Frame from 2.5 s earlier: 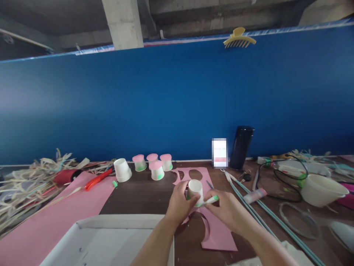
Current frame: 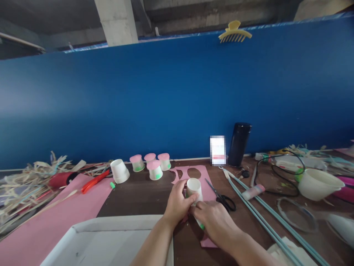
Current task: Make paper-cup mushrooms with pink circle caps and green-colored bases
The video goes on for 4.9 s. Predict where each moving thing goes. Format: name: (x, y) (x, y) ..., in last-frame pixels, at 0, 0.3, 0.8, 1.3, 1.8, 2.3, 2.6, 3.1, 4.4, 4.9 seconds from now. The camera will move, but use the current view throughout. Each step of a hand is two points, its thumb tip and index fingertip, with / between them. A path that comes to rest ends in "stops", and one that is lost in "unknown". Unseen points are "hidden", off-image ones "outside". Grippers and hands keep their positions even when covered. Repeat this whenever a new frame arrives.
white marker with green end: (199, 220) (197, 221) (196, 221) (215, 192) (216, 182) (215, 185) (217, 184) (220, 183) (217, 187) (215, 186)
right hand: (200, 213)/(194, 215) (198, 213)/(192, 212) (198, 213)/(191, 213) (213, 193)/(211, 197) (211, 182)/(213, 189) (210, 185)/(210, 190) (213, 184)/(211, 184) (219, 180)/(218, 189) (216, 183)/(216, 189) (215, 184)/(216, 192)

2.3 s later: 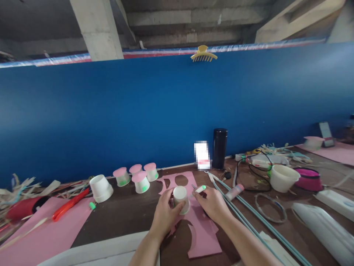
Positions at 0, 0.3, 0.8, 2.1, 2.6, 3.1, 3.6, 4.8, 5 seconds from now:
white marker with green end: (200, 190) (202, 189) (205, 188) (202, 192) (201, 191) (199, 190) (199, 188) (192, 181) (189, 181)
right hand: (196, 191)/(196, 196) (198, 190)/(196, 190) (203, 185)/(203, 194) (201, 189)/(201, 194) (200, 189)/(202, 197) (197, 186)/(200, 195) (195, 184)/(198, 193) (187, 181)/(188, 182) (185, 181)/(186, 181)

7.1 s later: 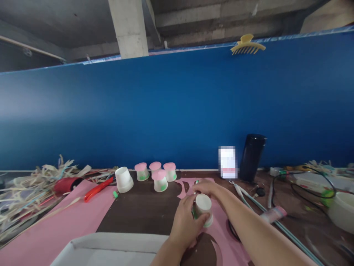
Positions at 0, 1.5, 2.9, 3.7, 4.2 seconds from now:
white paper cup with green-colored rim: (204, 209) (160, 195) (141, 197) stops
white marker with green end: (196, 184) (235, 192) (243, 197) (249, 194) (229, 200)
left hand: (205, 215)/(200, 195) (162, 199)/(157, 192) (143, 194)/(132, 184) (183, 216)/(185, 219) (186, 216)/(186, 213)
right hand: (192, 188)/(192, 189) (233, 189)/(236, 193) (241, 193)/(240, 193) (248, 197)/(245, 190) (232, 205)/(228, 195)

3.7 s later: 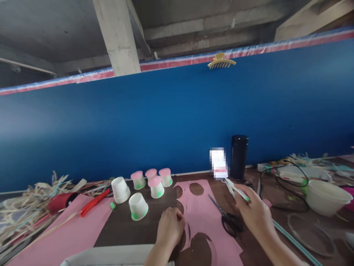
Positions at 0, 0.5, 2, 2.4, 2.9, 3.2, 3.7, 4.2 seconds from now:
white marker with green end: (237, 190) (218, 197) (195, 211) (194, 210) (194, 211) (193, 212) (193, 213) (214, 194)
right hand: (236, 193)/(234, 187) (221, 202)/(218, 194) (199, 212)/(196, 207) (199, 213)/(197, 208) (199, 212)/(196, 208) (198, 213)/(196, 209) (197, 215)/(196, 210) (219, 198)/(219, 189)

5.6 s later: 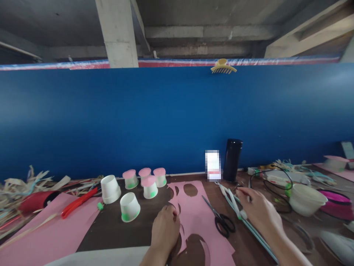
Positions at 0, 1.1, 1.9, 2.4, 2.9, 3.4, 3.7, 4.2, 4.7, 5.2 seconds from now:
pink paper sheet with circular cutouts: (197, 217) (197, 217) (190, 214) (191, 215) (190, 213) (191, 214) (191, 214) (196, 217) (191, 206) (186, 196)
black-handled scissors: (219, 217) (209, 200) (206, 203) (210, 202) (209, 205) (208, 206) (207, 208) (210, 205) (205, 211) (210, 210)
left hand: (174, 217)/(176, 218) (175, 215)/(175, 216) (178, 218)/(177, 222) (180, 214)/(179, 219) (184, 219)/(180, 215) (183, 206)/(182, 221) (185, 211)/(182, 218) (193, 225)/(191, 213) unknown
right hand: (238, 191)/(237, 191) (217, 206)/(214, 205) (209, 213)/(204, 202) (211, 208)/(207, 196) (210, 208)/(205, 201) (210, 210)/(204, 201) (209, 211)/(202, 201) (212, 207)/(205, 199) (207, 215)/(199, 204) (209, 214)/(201, 201)

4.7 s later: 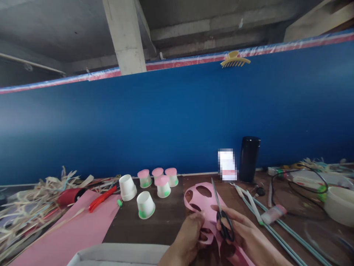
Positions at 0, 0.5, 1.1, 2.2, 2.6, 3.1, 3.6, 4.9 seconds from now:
pink paper sheet with circular cutouts: (205, 207) (200, 197) (188, 201) (205, 205) (192, 200) (191, 199) (191, 197) (194, 197)
black-handled scissors: (221, 213) (227, 212) (233, 205) (227, 209) (230, 210) (222, 217) (213, 226) (218, 223)
right hand: (223, 217)/(214, 205) (226, 217)/(216, 202) (227, 209)/(224, 201) (223, 212)/(220, 199) (222, 213)/(221, 205) unknown

